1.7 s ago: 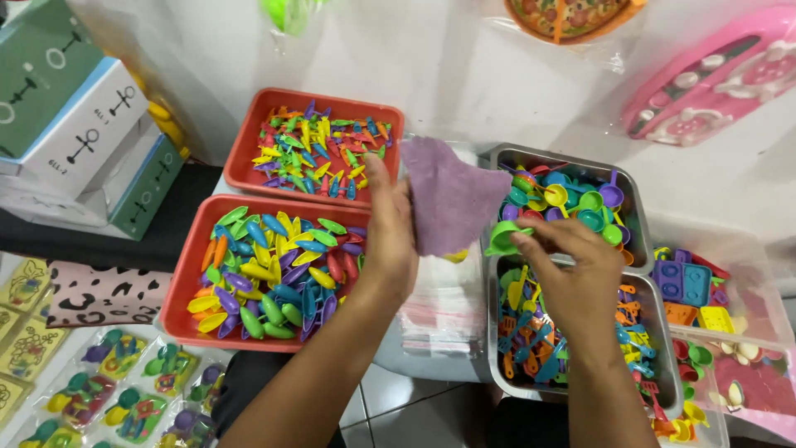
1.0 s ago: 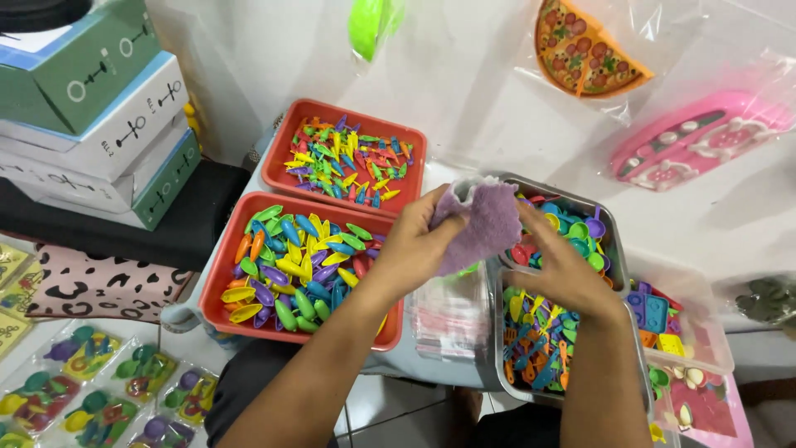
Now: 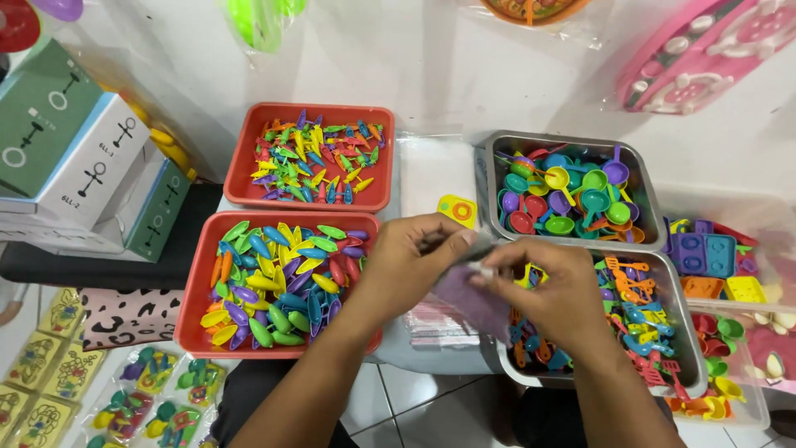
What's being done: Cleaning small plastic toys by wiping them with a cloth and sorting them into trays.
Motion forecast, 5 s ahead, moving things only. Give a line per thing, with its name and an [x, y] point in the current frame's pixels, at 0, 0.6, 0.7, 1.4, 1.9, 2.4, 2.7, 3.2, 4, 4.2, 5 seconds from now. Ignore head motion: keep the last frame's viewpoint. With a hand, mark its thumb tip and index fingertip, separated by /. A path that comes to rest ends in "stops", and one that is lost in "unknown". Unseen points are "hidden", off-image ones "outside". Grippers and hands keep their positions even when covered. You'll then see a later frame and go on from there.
purple cloth: [473, 286] [476, 264] [484, 266] [471, 242] [488, 273] [501, 311] [416, 180] [383, 174] [396, 179] [399, 180] [425, 193]
left hand: [467, 238]/[474, 246] [488, 290]/[470, 229] [481, 289]/[464, 250] [455, 228]/[460, 204] [467, 276]/[451, 268] [487, 293]/[487, 298] [399, 176]/[405, 162] [360, 160]/[370, 154] [379, 165]/[389, 162] [383, 165]/[391, 164] [416, 176]/[419, 172]
right hand: [479, 283]/[487, 263] [491, 254]/[504, 245] [503, 248]/[514, 246] [533, 250]/[548, 220] [514, 254]/[518, 241] [522, 278]/[527, 244] [647, 221]/[639, 199] [682, 238]/[677, 214] [554, 175]/[553, 161] [559, 176]/[555, 161] [545, 178]/[541, 169]

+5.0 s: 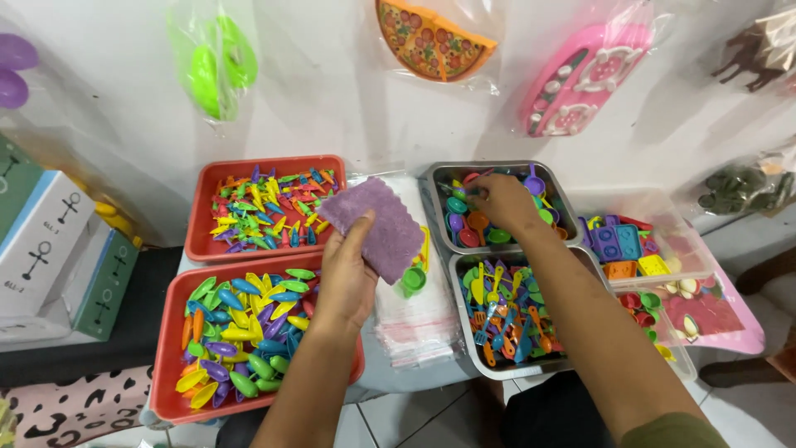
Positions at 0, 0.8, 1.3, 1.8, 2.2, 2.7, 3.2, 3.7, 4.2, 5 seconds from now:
purple cloth: [376, 227] [425, 253] [428, 236] [438, 241] [455, 275] [434, 245] [443, 246] [463, 272] [479, 275] [459, 246]
purple toy pan: hidden [445, 243] [446, 236] [450, 250] [447, 255] [442, 261] [452, 245] hidden hidden [468, 254]
left hand: [366, 213]/[368, 209] [431, 245]/[434, 252] [434, 243]/[435, 248] [438, 246]/[440, 234] [439, 283]/[444, 270] [430, 240]/[428, 242] [441, 252]/[447, 269] [445, 282]/[446, 256] [457, 274]/[465, 261] [448, 249]/[454, 262]
right hand: [473, 201]/[469, 194] [459, 251]/[448, 245] [464, 243]/[460, 239] [455, 256]/[443, 262] [477, 296]/[482, 303] [447, 271]/[438, 272] [453, 266]/[439, 276] [489, 300]/[488, 303] [495, 290]/[494, 286] [452, 270]/[453, 281]

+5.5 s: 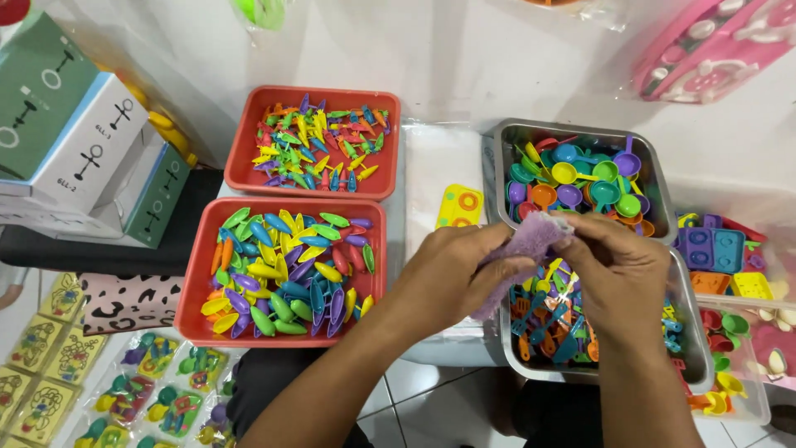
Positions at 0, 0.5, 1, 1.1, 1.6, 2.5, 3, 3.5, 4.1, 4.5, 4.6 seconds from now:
purple cloth: [522, 249] [380, 157] [347, 163] [345, 158] [368, 167] [377, 176] [395, 176] [408, 183] [465, 223] [449, 220] [454, 198]
green toy pot: hidden [459, 243] [459, 243] [457, 236] [450, 184] [433, 159] stops
purple toy pan: [519, 234] [503, 229] [429, 182] stops
green toy utensil set: hidden hidden hidden hidden hidden hidden hidden [619, 280] [609, 262] [488, 247] [485, 231]
left hand: [527, 261]/[505, 267] [338, 140]/[390, 145] [309, 131]/[352, 141] [309, 127]/[352, 139] [341, 133]/[374, 143] [380, 154]/[379, 149] [389, 170]/[388, 162] [410, 170]/[408, 171] [463, 202]/[466, 204] [481, 228]/[474, 213] [481, 229]/[471, 215]
right hand: [556, 234]/[558, 219] [517, 214]/[511, 200] [461, 231]/[456, 195] [462, 244]/[453, 207] [461, 178]/[446, 162] [481, 203]/[477, 157] [641, 272]/[632, 255] [631, 293]/[628, 280] [626, 268]/[624, 253] [517, 259]/[516, 274] [528, 255]/[530, 251]

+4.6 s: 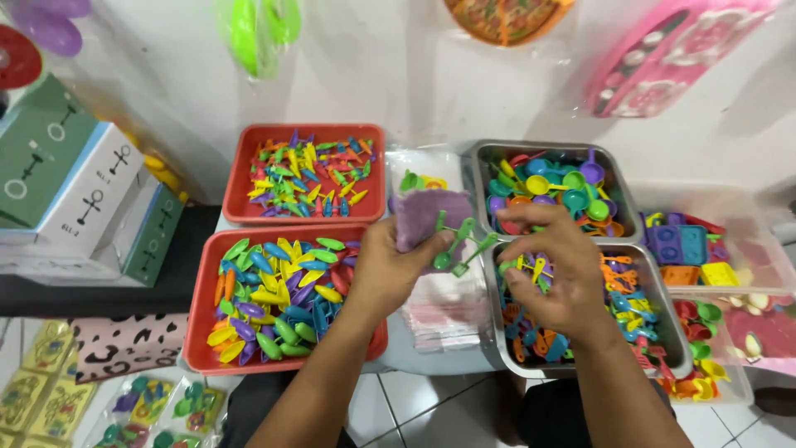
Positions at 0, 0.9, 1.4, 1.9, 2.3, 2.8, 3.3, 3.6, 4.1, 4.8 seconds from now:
purple cloth: [430, 218] [478, 246] [482, 278] [483, 275] [485, 270] [475, 257] [462, 247] [474, 258] [460, 251] [474, 273]
green toy utensil set: [460, 245] [500, 258] [507, 287] [503, 287] [506, 289] [508, 251] [506, 247] [503, 242] [496, 214] [488, 233]
left hand: [457, 244]/[447, 232] [470, 267]/[482, 275] [485, 264]/[484, 262] [485, 256]/[480, 264] [485, 250]/[477, 268] [469, 236]/[474, 234] [453, 228]/[465, 212] [439, 208]/[476, 226] [429, 206]/[466, 224] [470, 241]/[461, 262]
right hand: [498, 263]/[500, 259] [504, 235]/[505, 227] [504, 250]/[501, 236] [500, 246]/[497, 238] [496, 252]/[488, 243] [493, 254]/[492, 226] [518, 228]/[516, 200] [518, 225]/[517, 191] [525, 221]/[528, 205] [503, 239]/[499, 225]

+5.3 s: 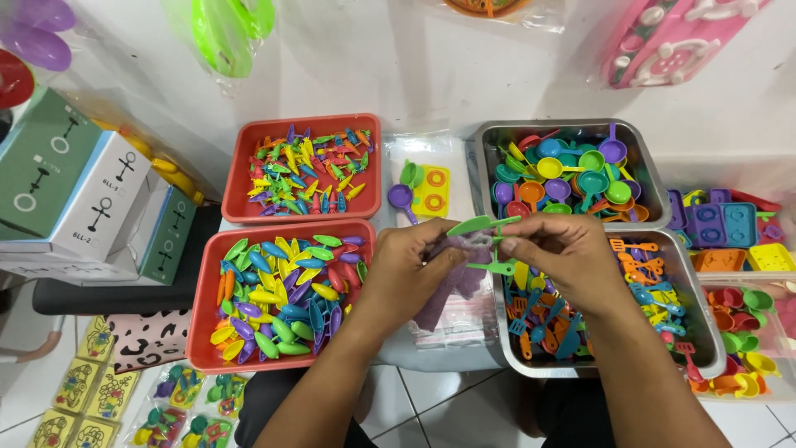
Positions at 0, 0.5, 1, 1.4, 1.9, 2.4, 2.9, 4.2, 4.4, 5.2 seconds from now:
purple cloth: [453, 271] [459, 260] [455, 260] [464, 252] [472, 261] [472, 273] [467, 249] [483, 262] [475, 261] [424, 222]
green toy utensil set: [488, 243] [498, 219] [488, 199] [508, 195] [502, 205] [515, 267] [527, 236] [518, 238] [498, 226] [535, 195]
left hand: [461, 255]/[469, 245] [456, 220]/[463, 242] [463, 230]/[463, 234] [439, 202]/[458, 230] [480, 230]/[484, 232] [501, 270]/[496, 260] [442, 210]/[464, 211] [489, 242]/[487, 228] [488, 240]/[467, 226] [403, 214]/[412, 193]
right hand: [504, 246]/[499, 230] [520, 227]/[512, 217] [496, 241]/[496, 228] [496, 236]/[502, 222] [477, 251]/[492, 222] [511, 239]/[507, 229] [550, 205]/[550, 194] [524, 203]/[520, 194] [504, 233]/[502, 223] [551, 198]/[550, 190]

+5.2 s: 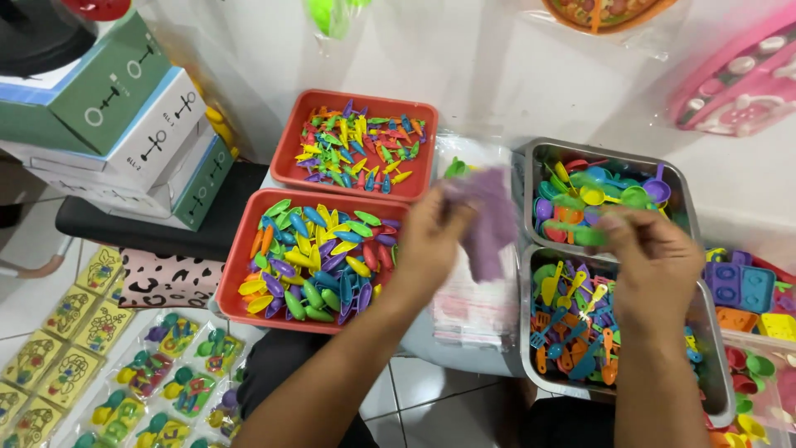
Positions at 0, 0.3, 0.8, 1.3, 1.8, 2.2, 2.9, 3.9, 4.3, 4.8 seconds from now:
purple cloth: [485, 221] [418, 190] [496, 240] [514, 266] [571, 266] [602, 256] [572, 265] [510, 247] [516, 261] [515, 270]
green toy utensil set: [582, 219] [501, 274] [496, 242] [491, 209] stops
small green toy vegetable: hidden hidden hidden hidden hidden hidden hidden [497, 207] [471, 229] [496, 239]
left hand: [468, 209]/[477, 191] [405, 164]/[412, 162] [497, 245]/[485, 219] [508, 260]/[509, 237] [405, 176]/[406, 162] [315, 165]/[318, 147] [337, 135]/[338, 130] [490, 244]/[496, 234] [493, 257]/[487, 227] [496, 253]/[496, 239]
right hand: [608, 223]/[608, 216] [521, 266]/[519, 267] [521, 248]/[520, 226] [527, 266]/[530, 243] [614, 240]/[590, 216] [654, 230]/[628, 215] [602, 244]/[586, 233] [582, 253]/[525, 238] [522, 260]/[515, 234] [533, 255]/[527, 242]

